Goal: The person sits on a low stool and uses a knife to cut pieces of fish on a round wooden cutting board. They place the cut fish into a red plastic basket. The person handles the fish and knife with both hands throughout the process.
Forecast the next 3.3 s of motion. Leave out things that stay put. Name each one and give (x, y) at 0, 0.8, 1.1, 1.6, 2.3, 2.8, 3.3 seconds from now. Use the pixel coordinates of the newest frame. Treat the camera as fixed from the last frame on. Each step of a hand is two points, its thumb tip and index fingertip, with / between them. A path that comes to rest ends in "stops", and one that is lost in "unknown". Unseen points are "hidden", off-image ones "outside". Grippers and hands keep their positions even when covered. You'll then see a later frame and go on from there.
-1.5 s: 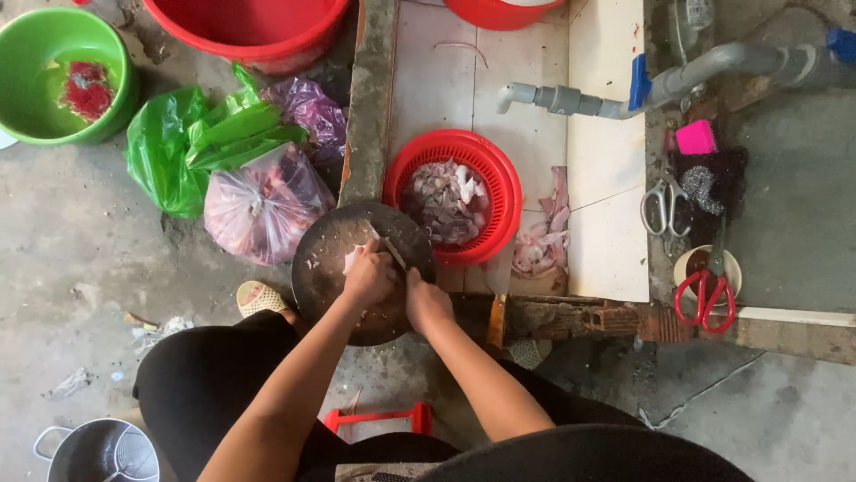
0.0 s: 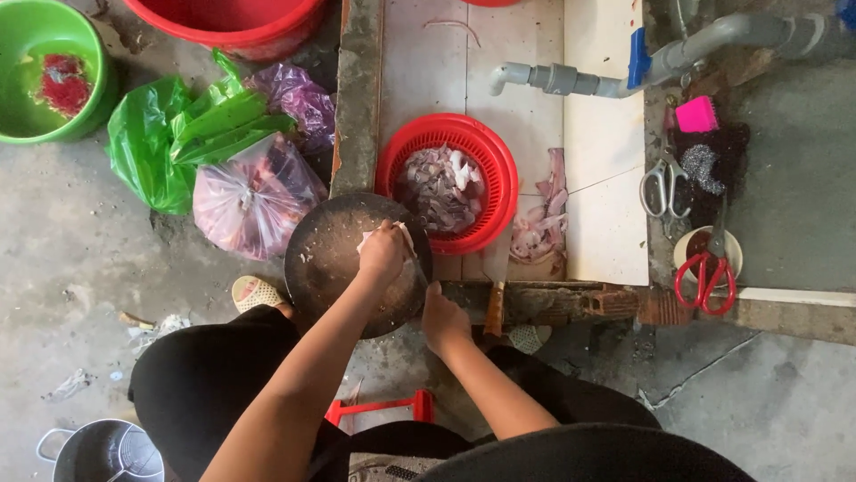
small kitchen knife: (419, 269) (393, 214) (420, 273) (411, 267) (395, 241) (388, 230) (439, 228)
right hand: (433, 309)/(439, 286) (409, 267)/(419, 249) (439, 309)/(442, 281) (436, 305)/(439, 288) (407, 286)/(416, 271) (409, 275)/(415, 259) (465, 281)/(462, 259)

